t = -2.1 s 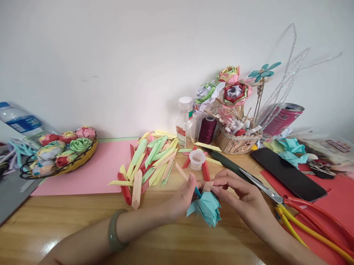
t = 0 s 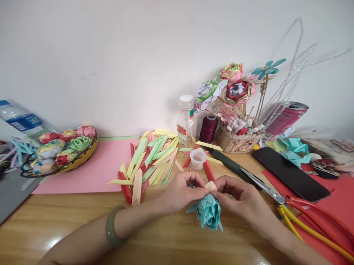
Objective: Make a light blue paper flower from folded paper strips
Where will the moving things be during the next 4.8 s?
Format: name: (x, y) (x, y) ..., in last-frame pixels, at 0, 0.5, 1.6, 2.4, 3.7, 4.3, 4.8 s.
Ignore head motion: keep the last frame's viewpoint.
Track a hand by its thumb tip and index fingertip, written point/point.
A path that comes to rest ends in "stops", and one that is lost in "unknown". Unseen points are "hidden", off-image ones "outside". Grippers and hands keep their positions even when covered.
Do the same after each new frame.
light blue paper flower: (209, 208) (207, 207) (202, 190) (202, 184) (214, 200) (212, 204) (214, 207)
left hand: (212, 190)/(204, 192) (207, 188)/(204, 192) (211, 198)/(202, 185) (216, 201)/(209, 175) (210, 188)/(215, 182) (216, 190)/(209, 185) (216, 199)/(208, 191)
right hand: (209, 191)/(211, 195) (212, 194)/(213, 198) (210, 187)/(212, 200) (221, 172)/(215, 176) (217, 192)/(214, 186) (217, 188)/(216, 195) (215, 189)/(217, 198)

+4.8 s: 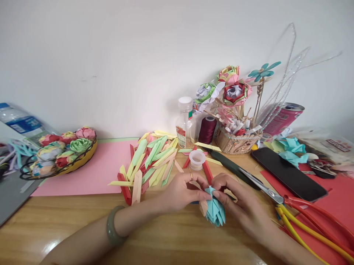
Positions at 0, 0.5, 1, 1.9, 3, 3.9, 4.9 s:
light blue paper flower: (213, 207) (210, 210) (210, 210) (214, 192) (209, 184) (216, 196) (215, 199)
left hand: (215, 199)/(207, 191) (211, 199)/(206, 190) (210, 196)/(207, 192) (209, 186)/(213, 184) (204, 183)/(201, 186) (207, 184)/(203, 184) (209, 193)/(214, 186)
right hand: (214, 190)/(216, 198) (209, 194)/(213, 197) (211, 194)/(215, 199) (223, 196)/(217, 197) (216, 183)/(221, 198) (217, 178)/(211, 175) (215, 191)/(218, 187)

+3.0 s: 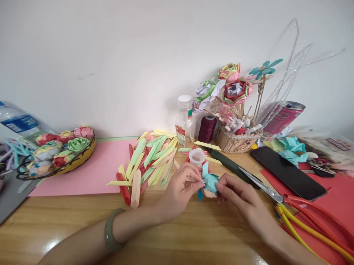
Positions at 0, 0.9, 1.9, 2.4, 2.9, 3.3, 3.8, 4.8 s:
light blue paper flower: (209, 183) (216, 196) (215, 199) (214, 199) (214, 199) (214, 199) (213, 196) (210, 209)
left hand: (204, 183)/(201, 186) (207, 183)/(203, 184) (209, 192)/(214, 185) (207, 192)/(210, 189) (206, 194)/(210, 189) (208, 194)/(213, 192) (204, 222)/(207, 238) (211, 195)/(206, 190)
right hand: (216, 182)/(220, 198) (217, 178)/(211, 174) (215, 191)/(218, 186) (215, 194)/(219, 192) (215, 196)/(218, 196) (216, 198)/(217, 197) (235, 231)/(214, 232) (210, 194)/(211, 196)

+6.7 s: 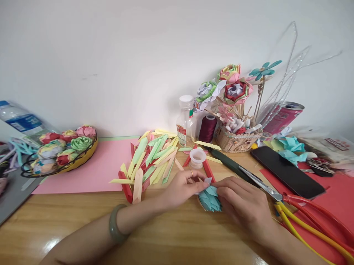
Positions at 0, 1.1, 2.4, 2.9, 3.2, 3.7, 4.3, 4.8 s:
light blue paper flower: (210, 197) (204, 181) (207, 191) (211, 201) (211, 200) (210, 196) (209, 193) (209, 189)
left hand: (209, 182)/(207, 181) (202, 177)/(195, 178) (205, 171)/(201, 174) (212, 181)/(205, 179) (214, 188)/(210, 182) (207, 185)/(208, 183) (204, 183)/(208, 186) (205, 186)/(210, 191)
right hand: (221, 190)/(217, 199) (208, 185)/(216, 197) (228, 174)/(222, 171) (214, 189)/(210, 184) (215, 189)/(210, 182) (216, 189)/(212, 182) (215, 189)/(212, 181) (219, 191)/(217, 191)

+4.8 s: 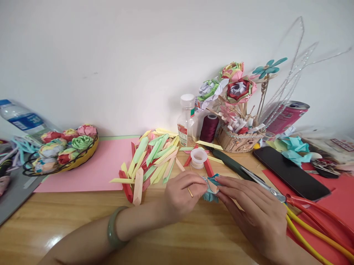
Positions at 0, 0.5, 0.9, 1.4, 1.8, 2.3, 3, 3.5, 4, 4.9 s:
light blue paper flower: (211, 190) (212, 190) (213, 191) (211, 192) (212, 193) (214, 203) (210, 202) (209, 204) (211, 199) (205, 184)
left hand: (206, 187)/(211, 191) (207, 188)/(212, 193) (208, 192)/(211, 196) (206, 192)/(211, 196) (207, 193)/(210, 199) (210, 197)/(207, 199) (208, 193)/(204, 189) (205, 193)/(202, 192) (209, 184)/(204, 173) (219, 199)/(212, 176)
right hand: (220, 192)/(218, 191) (221, 193)/(215, 188) (221, 194)/(215, 190) (220, 193)/(214, 189) (220, 194)/(215, 191) (216, 196)/(220, 200) (210, 190)/(209, 195) (211, 191)/(214, 197) (223, 192)/(214, 194) (212, 186)/(217, 199)

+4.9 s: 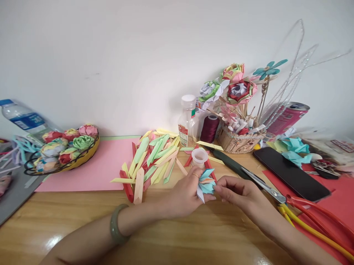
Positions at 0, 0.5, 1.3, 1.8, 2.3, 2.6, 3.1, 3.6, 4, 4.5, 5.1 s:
light blue paper flower: (205, 184) (207, 185) (214, 190) (224, 200) (212, 202) (214, 204) (211, 210) (211, 204) (210, 200) (212, 198) (214, 191)
left hand: (219, 199)/(213, 176) (221, 202)/(213, 173) (222, 205)/(222, 186) (215, 198)/(221, 184) (212, 188)/(213, 185) (207, 194)/(215, 188) (210, 194)/(210, 192) (215, 190)/(205, 187) (212, 187)/(212, 188) (208, 191)/(213, 190) (209, 188)/(213, 197)
right hand: (213, 186)/(218, 200) (215, 187)/(221, 199) (227, 179)/(230, 190) (220, 179)/(219, 184) (212, 184)/(210, 186) (213, 186)/(212, 190) (211, 192)/(217, 201) (212, 190)/(211, 190) (217, 193)/(216, 187) (222, 197)/(219, 193) (225, 194)/(221, 199)

